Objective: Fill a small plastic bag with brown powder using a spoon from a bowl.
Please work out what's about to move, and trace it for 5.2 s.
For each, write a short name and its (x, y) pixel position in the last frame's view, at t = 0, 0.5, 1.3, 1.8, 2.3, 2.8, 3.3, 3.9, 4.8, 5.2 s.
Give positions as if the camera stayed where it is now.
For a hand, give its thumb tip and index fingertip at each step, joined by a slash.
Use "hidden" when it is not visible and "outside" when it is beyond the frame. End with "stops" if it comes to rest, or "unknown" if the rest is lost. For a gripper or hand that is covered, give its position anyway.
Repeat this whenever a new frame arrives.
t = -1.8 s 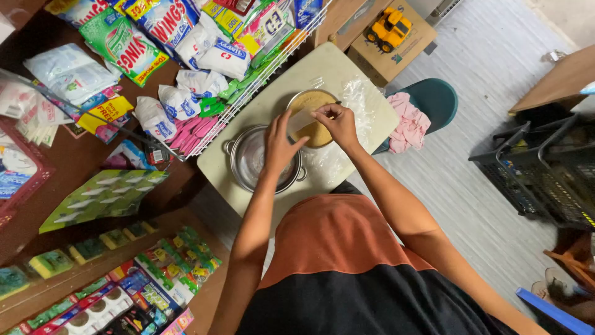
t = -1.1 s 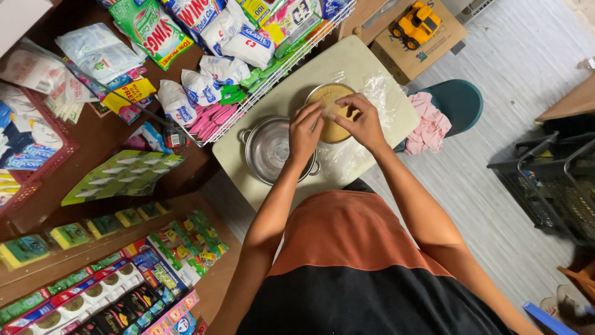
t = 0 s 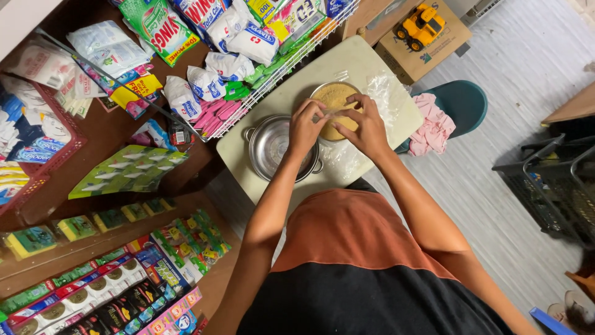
small clear plastic bag: (330, 114) (329, 115) (329, 108) (333, 109) (326, 111) (325, 110) (323, 110) (326, 109) (325, 114) (317, 117)
metal spoon: hidden hidden hidden hidden (356, 102) (358, 98) (358, 103) (359, 97) (369, 93) (358, 111)
left hand: (327, 117)/(318, 114) (327, 119)/(320, 105) (320, 117)/(315, 112) (321, 117)/(319, 111) (319, 117)/(315, 113) (317, 118)/(313, 113) (314, 117)/(311, 112) (319, 116)/(316, 112) (319, 121)/(315, 113) (310, 127)/(306, 118)
right hand: (335, 126)/(335, 115) (337, 120)/(339, 113) (344, 111)/(346, 103) (347, 112)/(348, 105) (353, 103)/(352, 101) (367, 94)/(366, 92) (376, 96)/(371, 99) (375, 87)/(370, 91) (390, 89)/(387, 88) (363, 106)/(361, 107)

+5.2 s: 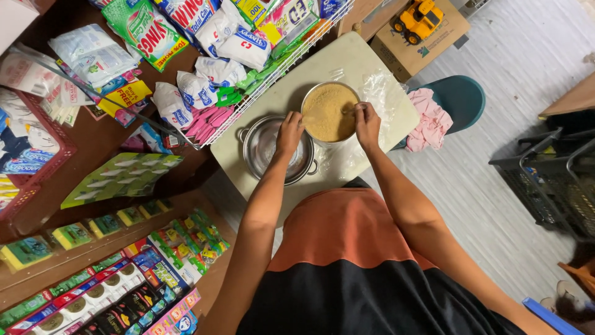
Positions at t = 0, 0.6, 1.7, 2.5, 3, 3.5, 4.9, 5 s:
metal spoon: (353, 110) (353, 104) (367, 99) (359, 102) (339, 108) (324, 119) (357, 103) (356, 104)
left hand: (304, 127)/(301, 118) (307, 126)/(303, 118) (310, 127)/(305, 115) (308, 128)/(303, 117) (311, 128)/(306, 117) (311, 126)/(308, 116) (312, 128)/(312, 110) (313, 127)/(313, 110)
right hand: (358, 105)/(356, 106) (372, 96)/(367, 98) (384, 94)/(378, 94) (381, 94)/(374, 96) (352, 98)/(348, 100) (326, 120)/(323, 117) (377, 100)/(371, 100) (377, 101)/(371, 101)

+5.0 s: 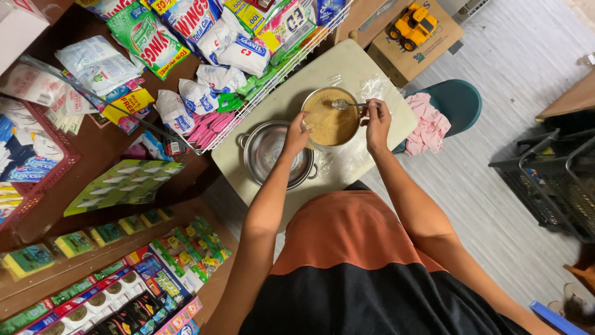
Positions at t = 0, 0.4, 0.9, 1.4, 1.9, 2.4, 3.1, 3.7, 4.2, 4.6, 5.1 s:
metal spoon: (352, 104) (350, 105) (347, 106) (354, 109) (358, 107) (341, 108) (350, 89) (352, 98) (352, 94) (341, 92) (328, 97)
left hand: (311, 129)/(310, 113) (321, 125)/(314, 113) (323, 125)/(317, 113) (319, 126)/(312, 116) (321, 127)/(315, 115) (326, 126)/(319, 114) (317, 121)/(311, 111) (316, 113)/(309, 105) (316, 114)/(311, 106) (316, 116)/(312, 106) (320, 115)/(314, 103)
right hand: (373, 100)/(367, 101) (372, 100)/(365, 101) (370, 101)/(363, 101) (358, 105)/(356, 104) (378, 100)/(371, 103) (356, 98)/(351, 101) (374, 82)/(368, 84) (357, 91)/(354, 92) (370, 85)/(363, 88) (363, 79)/(357, 84) (341, 86)/(337, 89)

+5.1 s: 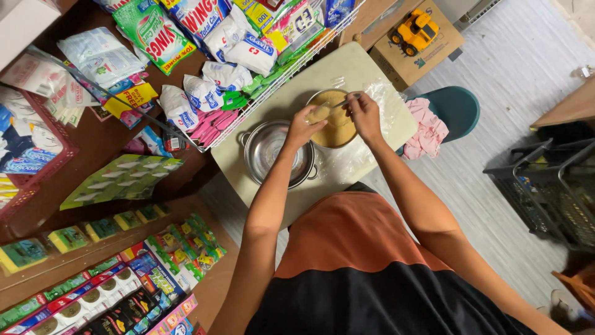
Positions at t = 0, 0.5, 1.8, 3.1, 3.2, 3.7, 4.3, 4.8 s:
metal spoon: (337, 105) (328, 117) (363, 102) (338, 109) (334, 112) (344, 108) (358, 117) (362, 110)
right hand: (350, 96)/(346, 98) (337, 120)/(333, 116) (371, 101)/(368, 99) (350, 103)/(346, 104) (344, 108)/(341, 106) (358, 106)/(355, 104) (364, 115)/(363, 116) (379, 103)/(372, 106)

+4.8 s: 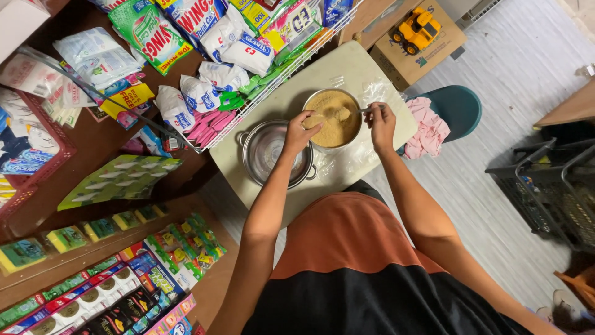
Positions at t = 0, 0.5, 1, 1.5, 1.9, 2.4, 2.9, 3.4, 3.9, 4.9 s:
metal spoon: (359, 111) (346, 104) (323, 117) (360, 99) (353, 117) (350, 102) (322, 115) (348, 96) (346, 124) hidden
left hand: (322, 124)/(317, 115) (324, 123)/(320, 113) (324, 122)/(320, 113) (319, 122)/(314, 111) (319, 124)/(314, 113) (321, 124)/(317, 115) (324, 122)/(320, 113) (322, 121)/(317, 111) (324, 121)/(317, 110) (330, 115)/(324, 104)
right hand: (375, 103)/(369, 106) (363, 93)/(357, 96) (328, 119)/(326, 116) (377, 92)/(372, 95) (359, 113)/(355, 114) (373, 92)/(366, 95) (331, 116)/(329, 113) (371, 89)/(367, 91) (349, 126)/(350, 121) (328, 113)/(327, 107)

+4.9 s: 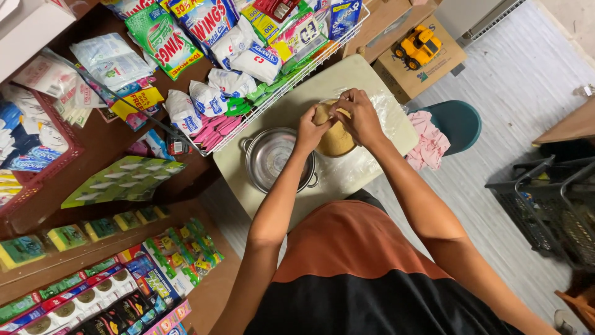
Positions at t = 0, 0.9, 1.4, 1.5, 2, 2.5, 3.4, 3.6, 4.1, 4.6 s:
small clear plastic bag: (324, 114) (335, 114) (343, 113) (344, 116) (340, 116) (344, 122) (342, 119) (340, 118) (350, 107) (344, 120)
left hand: (336, 118)/(331, 108) (335, 115)/(334, 105) (340, 97)/(350, 93) (336, 92)/(347, 87) (335, 107)/(341, 99) (335, 108)/(337, 98) (314, 111)/(323, 99) (315, 110)/(322, 98) (343, 101)/(351, 94) (351, 101)/(354, 88)
right hand: (335, 115)/(334, 109) (343, 108)/(345, 104) (344, 137)/(346, 107) (344, 134)/(340, 118) (348, 135)/(344, 125) (356, 139)/(354, 124) (377, 118)/(364, 114) (375, 116)/(363, 113) (360, 122)/(363, 105) (342, 128)/(335, 123)

